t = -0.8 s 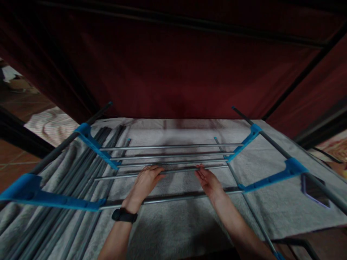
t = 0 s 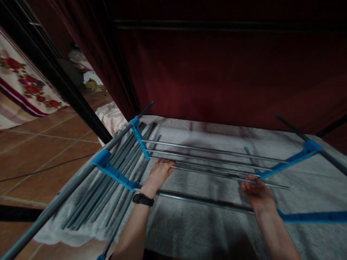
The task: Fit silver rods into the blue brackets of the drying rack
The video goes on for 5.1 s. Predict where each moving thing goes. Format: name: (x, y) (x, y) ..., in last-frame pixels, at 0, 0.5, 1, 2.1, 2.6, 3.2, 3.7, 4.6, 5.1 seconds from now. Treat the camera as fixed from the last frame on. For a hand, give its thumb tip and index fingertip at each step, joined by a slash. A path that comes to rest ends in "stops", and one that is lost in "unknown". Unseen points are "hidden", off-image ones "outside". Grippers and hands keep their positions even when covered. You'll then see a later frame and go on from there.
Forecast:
silver metal rod: (219, 176) (220, 175) (217, 171) (212, 171) (209, 171) (208, 171) (207, 171) (201, 172) (199, 170)
left hand: (175, 170)/(176, 168) (167, 167)/(167, 164) (169, 159)/(166, 157) (177, 161)/(172, 163) (182, 164)/(176, 166) (184, 166)/(181, 165) (188, 168)/(184, 165) (193, 171)/(190, 168) (191, 170)/(189, 168)
right hand: (253, 181)/(256, 179) (257, 182)/(259, 179) (255, 180)/(258, 179) (253, 177)/(252, 178) (248, 178)/(248, 178) (248, 178)/(247, 177) (246, 178)/(245, 177) (239, 176)/(239, 175) (237, 175)/(237, 174)

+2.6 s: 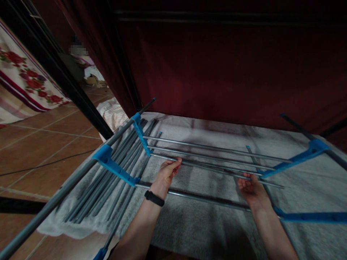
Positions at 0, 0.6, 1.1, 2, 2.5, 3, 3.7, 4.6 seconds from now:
silver metal rod: (210, 168) (209, 168) (208, 168) (202, 169) (200, 167) (198, 165) (206, 169) (213, 172)
left hand: (183, 161)/(177, 163) (185, 163)/(182, 162) (189, 165)/(185, 162) (194, 168)/(191, 166) (192, 167)/(189, 165) (184, 162)/(186, 163) unknown
right hand: (249, 176)/(249, 176) (249, 176)/(248, 176) (247, 176)/(246, 176) (240, 174)/(240, 173) (238, 173)/(238, 172) (255, 174)/(254, 171) (246, 173)/(251, 175) (246, 178)/(247, 178)

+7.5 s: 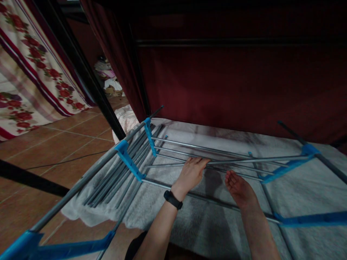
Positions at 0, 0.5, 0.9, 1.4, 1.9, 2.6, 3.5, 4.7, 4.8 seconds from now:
silver metal rod: (208, 163) (204, 168) (202, 170) (207, 173) (208, 177) (218, 176) (222, 175) (222, 173) (222, 172)
left hand: (203, 167)/(213, 161) (201, 171)/(209, 167) (202, 174)/(208, 169) (193, 172)/(193, 171) (184, 175)/(185, 173) (186, 173)/(187, 170) (182, 168)/(180, 166) (178, 159)/(174, 158) (178, 160)/(176, 158)
right hand: (232, 176)/(232, 172) (249, 172)/(246, 170) (273, 174)/(269, 170) (281, 182)/(285, 181) (282, 184)/(286, 185) (276, 183)/(280, 183) (277, 185)/(282, 184) unknown

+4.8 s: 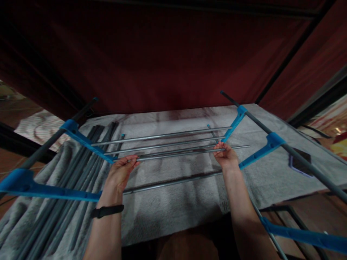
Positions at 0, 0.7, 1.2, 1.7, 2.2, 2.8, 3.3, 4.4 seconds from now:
silver metal rod: (187, 153) (184, 152) (190, 152) (198, 151) (207, 150) (205, 151) (181, 151) (156, 149)
left hand: (139, 160)/(136, 158) (143, 155)/(140, 162) (151, 158)/(148, 160) (162, 158)/(159, 160) (172, 160)/(169, 160) (170, 154)/(167, 154) (130, 147)/(132, 150) (115, 146)/(117, 141)
right hand: (222, 146)/(224, 144) (208, 146)/(210, 144) (206, 147)/(207, 145) (201, 148)/(204, 146) (193, 152)/(195, 150) (191, 152)/(193, 151) (209, 152)/(210, 148) (213, 153)/(214, 150)

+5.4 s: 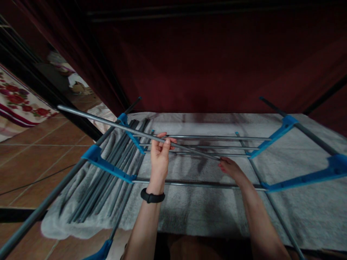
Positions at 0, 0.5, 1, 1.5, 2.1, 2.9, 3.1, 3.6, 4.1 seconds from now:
silver metal rod: (165, 142) (164, 140) (164, 137) (165, 135) (170, 130) (176, 126) (180, 124) (201, 131) (204, 140)
left hand: (170, 141)/(166, 135) (176, 142)/(172, 136) (182, 145)/(178, 138) (185, 146)/(182, 140) (191, 149)/(187, 143) (190, 149)/(189, 143) (190, 150)/(189, 142) (192, 152)/(191, 153) (188, 155)/(182, 159)

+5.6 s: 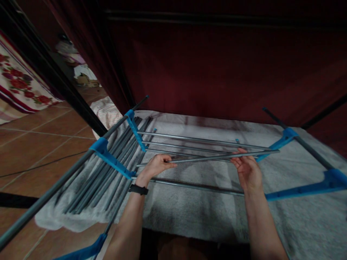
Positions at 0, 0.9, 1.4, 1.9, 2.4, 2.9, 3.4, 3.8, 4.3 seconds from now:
silver metal rod: (200, 160) (203, 161) (204, 163) (205, 164) (206, 164) (205, 163) (200, 161) stops
left hand: (176, 166)/(169, 167) (178, 165)/(180, 162) (180, 166)/(183, 165) (180, 166)/(184, 165) (180, 166)/(184, 163) (174, 163)/(176, 162) (171, 162)/(173, 161) (171, 161)/(173, 159) (169, 161)/(171, 159)
right hand: (243, 157)/(240, 153) (241, 159)/(241, 158) (243, 163)/(244, 161) (243, 163)/(243, 160) (243, 163)/(245, 161) (245, 165)/(246, 162) (245, 161)/(247, 160) (250, 163)/(250, 161) (256, 161)/(256, 161)

